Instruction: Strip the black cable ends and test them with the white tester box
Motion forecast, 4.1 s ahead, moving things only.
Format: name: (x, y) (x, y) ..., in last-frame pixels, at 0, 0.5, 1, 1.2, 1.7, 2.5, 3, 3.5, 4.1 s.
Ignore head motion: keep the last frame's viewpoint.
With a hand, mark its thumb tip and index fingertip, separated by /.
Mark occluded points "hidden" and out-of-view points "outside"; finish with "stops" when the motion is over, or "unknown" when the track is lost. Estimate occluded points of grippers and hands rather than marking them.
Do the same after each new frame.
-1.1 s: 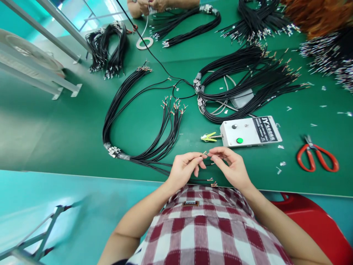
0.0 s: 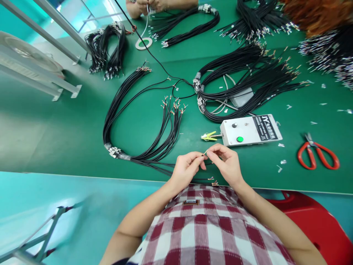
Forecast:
black cable with stripped end: (201, 156) (200, 155) (201, 156) (200, 156) (199, 153) (196, 140) (197, 140) (197, 139) (184, 142)
black cable with stripped end: (208, 164) (208, 164) (208, 164) (208, 164) (208, 164) (208, 164) (208, 164) (208, 164) (200, 168)
left hand: (204, 157)/(206, 162) (203, 155)/(205, 149) (207, 154)/(202, 154) (204, 150)/(199, 153) (204, 147)/(198, 150) (203, 132)/(197, 136) (203, 133)/(198, 137) (200, 135)/(197, 138) (188, 140)/(184, 139)
right hand: (207, 152)/(207, 154) (207, 153)/(208, 158) (207, 156)/(208, 161) (210, 155)/(210, 159) (208, 150)/(208, 151) (213, 133)/(212, 138) (212, 136)/(210, 135) (241, 151)/(242, 147) (211, 169)/(208, 168)

